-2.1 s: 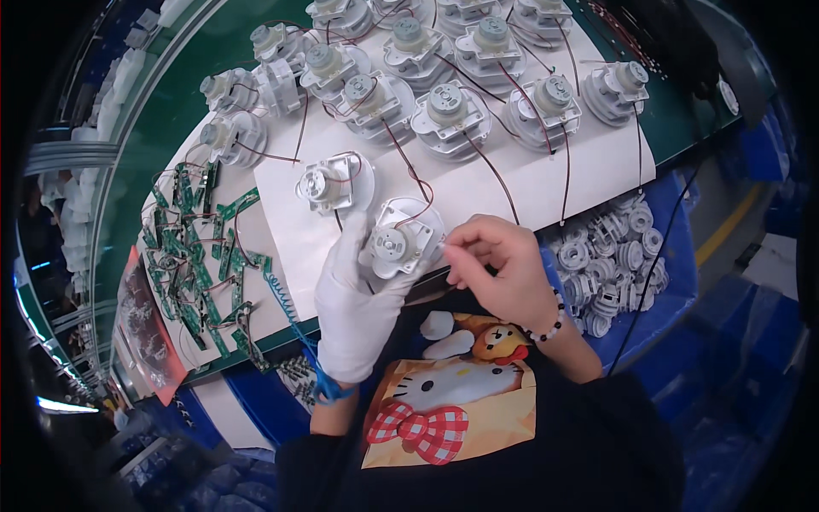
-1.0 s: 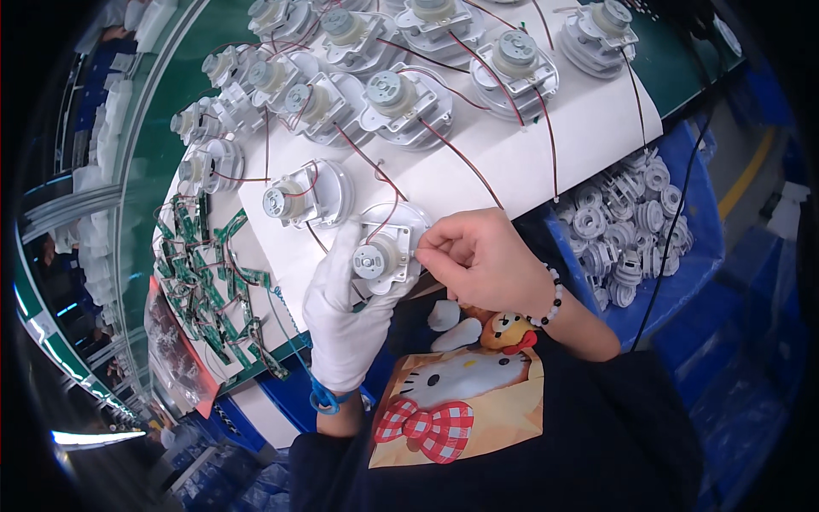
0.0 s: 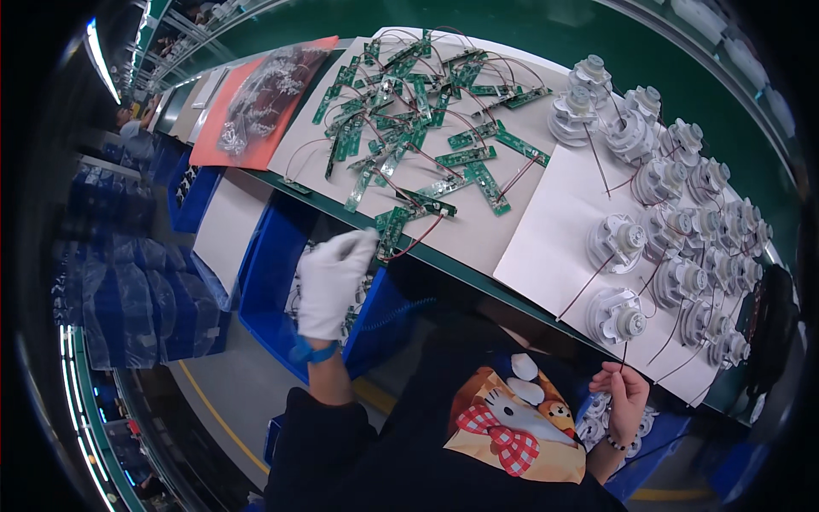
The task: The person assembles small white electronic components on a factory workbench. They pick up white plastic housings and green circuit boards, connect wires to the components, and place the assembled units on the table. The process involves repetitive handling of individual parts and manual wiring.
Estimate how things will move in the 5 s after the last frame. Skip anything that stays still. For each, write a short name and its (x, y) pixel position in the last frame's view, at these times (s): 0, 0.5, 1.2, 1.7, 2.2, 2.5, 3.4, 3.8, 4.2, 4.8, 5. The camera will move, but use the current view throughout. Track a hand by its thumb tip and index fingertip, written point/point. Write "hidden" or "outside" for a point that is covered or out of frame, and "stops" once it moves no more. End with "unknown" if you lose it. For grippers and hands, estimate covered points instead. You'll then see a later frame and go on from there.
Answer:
wired pair of green circuit boards: (392, 232) (464, 223) (528, 248) (534, 297) (551, 305) (552, 306) (575, 308) (557, 317) (554, 332) (553, 338) (557, 332)
left hand: (372, 240)/(366, 237) (465, 241)/(457, 254) (509, 261)/(517, 259) (544, 322)/(534, 321) (557, 331)/(550, 330) (553, 340)/(545, 333) (567, 340)/(557, 343) (560, 352)/(549, 359) (561, 356)/(557, 357) (567, 359)/(576, 354) (566, 354)/(573, 345)
right hand: (613, 372)/(604, 365) (602, 395)/(595, 398) (550, 390)/(547, 383) (556, 362)/(558, 353) (569, 354)/(576, 351) (566, 360)/(571, 353) (573, 364)/(580, 356) (572, 362)/(581, 357) (578, 363)/(584, 360) (581, 360)/(589, 358) (576, 357)/(595, 344)

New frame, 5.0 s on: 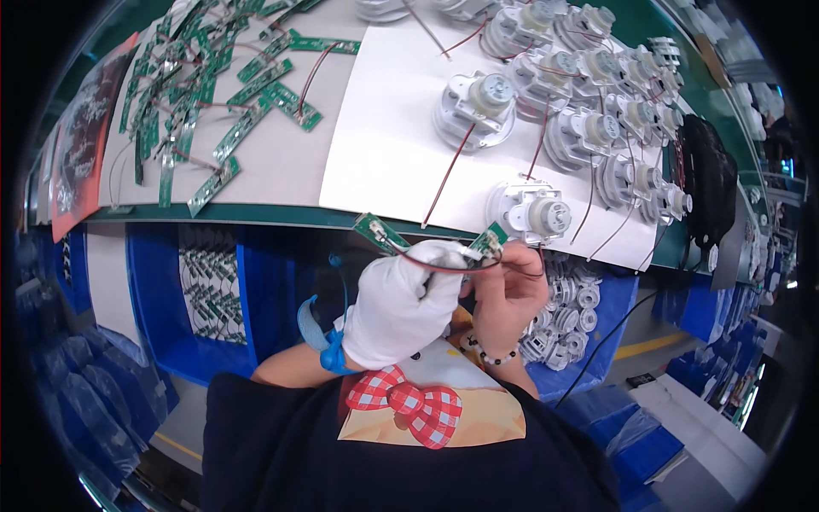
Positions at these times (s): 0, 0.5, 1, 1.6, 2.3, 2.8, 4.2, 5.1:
wired pair of green circuit boards: (433, 246) (427, 255) (409, 245) (411, 229) (432, 220) (447, 200) (444, 216) (440, 221)
left hand: (457, 269)/(463, 254) (444, 285)/(452, 271) (423, 265)/(431, 257) (423, 250)/(428, 249) (448, 243)/(447, 246) (458, 223)/(461, 230) (467, 257)/(474, 237) (473, 259)/(486, 236)
right hand: (476, 265)/(495, 241) (481, 282)/(482, 256) (523, 274)/(519, 269) (550, 212)/(548, 213) (630, 210)/(648, 187) (588, 214)/(591, 202) (556, 250)/(557, 246) (554, 242)/(555, 244)

